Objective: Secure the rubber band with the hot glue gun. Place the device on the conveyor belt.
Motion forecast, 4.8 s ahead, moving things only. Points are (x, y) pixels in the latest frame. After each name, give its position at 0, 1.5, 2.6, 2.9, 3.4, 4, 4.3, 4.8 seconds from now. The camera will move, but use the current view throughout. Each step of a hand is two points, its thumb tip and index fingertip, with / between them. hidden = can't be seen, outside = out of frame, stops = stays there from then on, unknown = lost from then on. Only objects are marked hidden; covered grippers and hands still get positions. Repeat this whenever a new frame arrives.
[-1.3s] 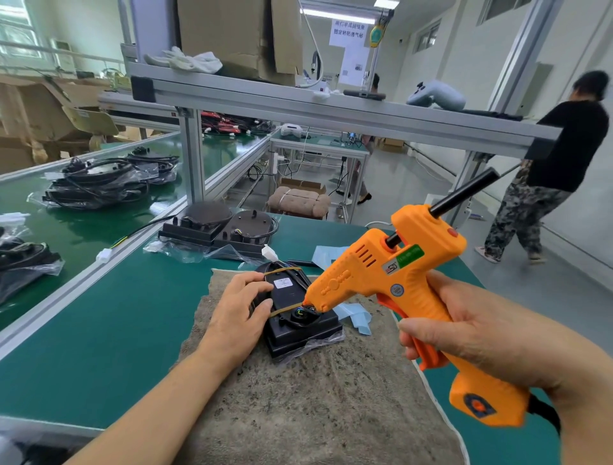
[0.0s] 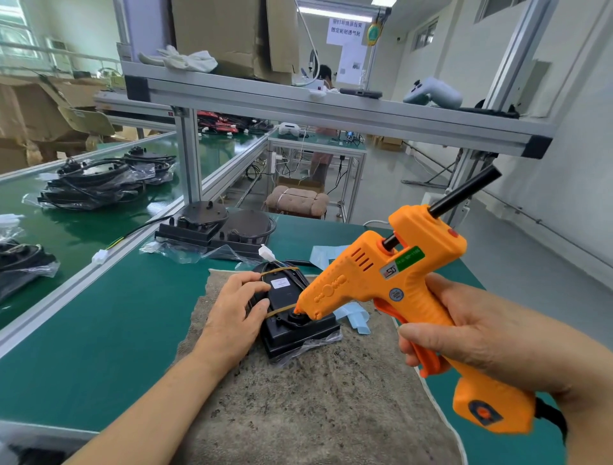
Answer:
orange hot glue gun: (402, 286) (407, 283) (432, 310) (435, 314) (430, 330) (411, 300) stops
black device bound with rubber bands: (289, 309) (289, 309) (289, 309) (289, 309) (289, 309) (285, 311) (258, 262) (12, 179)
left hand: (264, 300)/(268, 287) (263, 299)/(268, 286) (264, 299)/(270, 287) (264, 299)/(270, 287) (265, 299)/(271, 286) (268, 292)/(247, 310) (247, 262)/(224, 247) outside
right hand: (394, 326)/(388, 298) (405, 323)/(395, 294) (434, 303)/(413, 314) (432, 306)/(419, 321) (431, 329)/(453, 367) (296, 275)/(296, 289) (275, 243)/(267, 236) (63, 147)/(54, 140)

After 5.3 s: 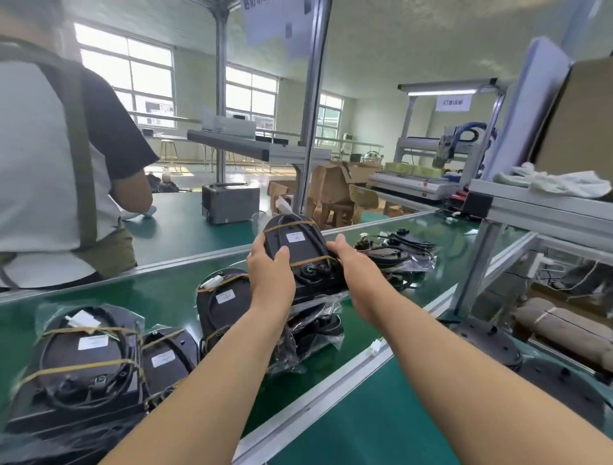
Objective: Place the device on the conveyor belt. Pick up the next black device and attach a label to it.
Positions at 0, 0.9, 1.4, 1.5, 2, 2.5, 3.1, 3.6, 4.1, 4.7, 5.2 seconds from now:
black device bound with rubber bands: (302, 259) (310, 274) (320, 276) (320, 276) hidden hidden hidden hidden hidden hidden hidden
black device with cable: (560, 388) (560, 388) (560, 388) (560, 388) (587, 405) outside outside outside outside outside outside
black device with cable: (484, 345) (484, 345) (484, 345) (484, 345) (484, 345) (484, 345) (583, 424) (590, 407) (558, 397) outside outside
left hand: (281, 246)/(262, 229) (294, 253)/(295, 241) (574, 394)/(543, 352) (581, 405)/(543, 370) (596, 415)/(596, 409) outside outside/(538, 369) (589, 412)/(526, 376) (535, 396)/(484, 358) outside outside
right hand: (337, 233)/(323, 240) (365, 278)/(351, 280) outside outside (604, 391)/(561, 400) outside outside outside outside outside outside

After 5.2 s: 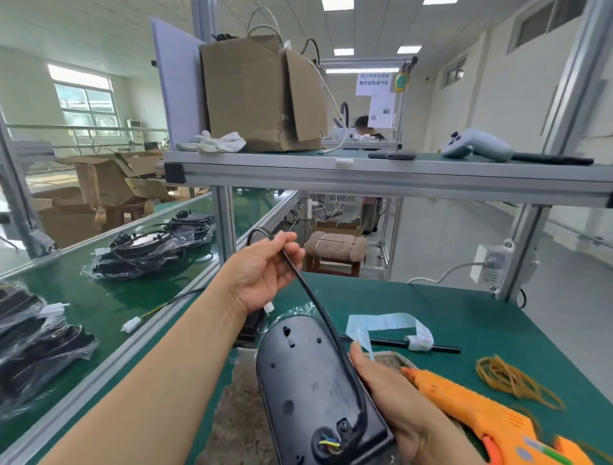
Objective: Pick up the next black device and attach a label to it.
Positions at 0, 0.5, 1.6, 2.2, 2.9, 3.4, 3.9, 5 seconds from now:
black device with cable: (314, 398) (323, 391) (334, 358) (320, 355) (307, 356) (300, 348) (309, 350) (309, 355)
left hand: (286, 236)/(296, 238) (259, 272)/(266, 275) (332, 430)/(336, 428) (321, 373)/(320, 379) (309, 371)/(302, 371) (313, 371)/(298, 362) (314, 367)/(312, 359) (322, 337)/(318, 346)
right hand: (346, 340)/(315, 365) (326, 372)/(318, 374) (330, 341)/(338, 349) (324, 340)/(329, 347) (312, 392)/(311, 334) (306, 393)/(305, 332) (315, 390)/(314, 343) (318, 399)/(318, 347)

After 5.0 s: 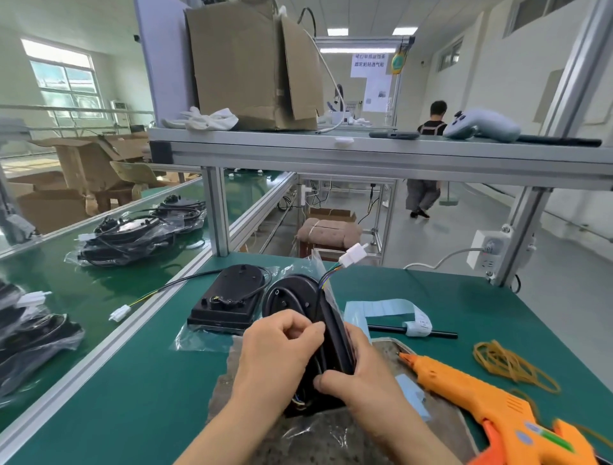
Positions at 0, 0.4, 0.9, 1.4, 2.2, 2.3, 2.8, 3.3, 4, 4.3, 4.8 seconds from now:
black device with cable: (308, 343) (317, 391) (330, 421) (332, 415) stops
light blue label strip: (381, 313) (381, 313) (381, 313) (381, 313) (384, 320) (395, 324) (420, 346) (405, 329) (422, 321) (406, 331) (415, 320)
left hand: (321, 325)/(318, 334) (331, 338)/(322, 334) (347, 370)/(348, 365) (352, 370)/(352, 370) (362, 370)/(356, 372) (373, 352)/(366, 356) (393, 327)/(402, 344) (378, 310)/(377, 320) (390, 327)/(392, 334) (382, 319)/(386, 325) (392, 302)/(393, 289)
right hand: (318, 388)/(317, 334) (319, 397)/(316, 383) (348, 398)/(389, 420) (389, 312)/(384, 315) (418, 322)/(406, 308) (417, 324)/(403, 316) (425, 328)/(408, 332) (433, 314)/(421, 305) (459, 278)/(444, 276) (400, 292)/(384, 305) (394, 308)/(387, 305)

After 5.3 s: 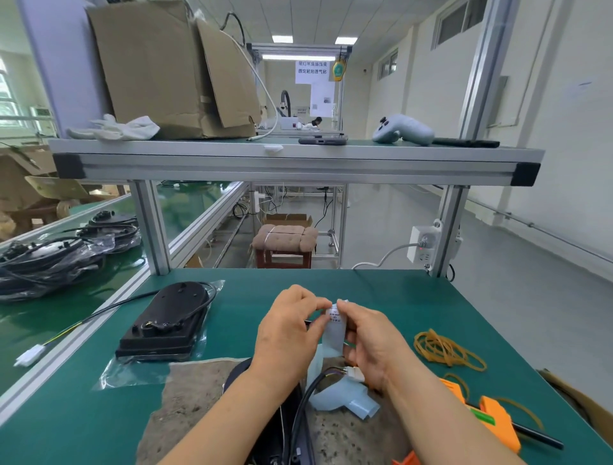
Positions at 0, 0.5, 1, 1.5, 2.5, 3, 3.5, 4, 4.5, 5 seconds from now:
light blue label strip: (332, 343) (348, 342) (320, 335) stops
small white label: (333, 311) (320, 309) (281, 342) (271, 350) (261, 388) (263, 396) (263, 396) (260, 392) stops
left hand: (330, 313)/(332, 304) (308, 309)/(311, 311) (277, 325)/(294, 319) (265, 329)/(267, 308) (260, 379)/(251, 395) (253, 386)/(242, 406) (266, 382)/(236, 364) (271, 386)/(239, 366) (257, 384)/(250, 394) (246, 375)/(248, 390)
right hand: (334, 304)/(327, 310) (356, 297)/(346, 302) (308, 317)/(303, 300) (276, 340)/(270, 329) (291, 363)/(277, 365) (280, 373)/(277, 371) (267, 384)/(275, 370) (277, 374)/(275, 370) (289, 398)/(322, 427) (295, 371)/(311, 368)

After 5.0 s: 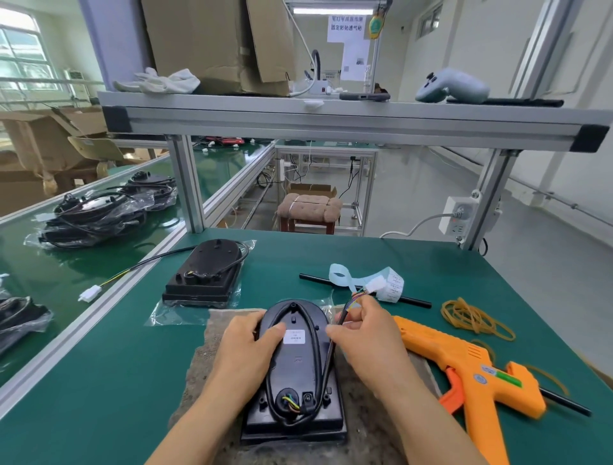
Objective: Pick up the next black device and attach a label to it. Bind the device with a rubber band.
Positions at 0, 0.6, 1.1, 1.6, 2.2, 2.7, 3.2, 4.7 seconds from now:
bunch of tan rubber bands: (473, 318) (473, 318) (473, 318) (473, 318) (473, 318) (473, 318) (473, 318) (458, 303)
left hand: (281, 322)/(282, 335) (287, 324)/(274, 308) (284, 322)/(276, 302) (283, 320)/(278, 300) (289, 325)/(298, 308) (276, 305)/(287, 306) (285, 310)/(291, 304) (275, 292)/(286, 289)
right hand: (327, 322)/(343, 320) (305, 311)/(317, 320) (312, 316)/(318, 326) (317, 320)/(313, 291) (317, 322)/(312, 306) (306, 306)/(302, 315) (302, 301)/(304, 308) (459, 261)/(454, 259)

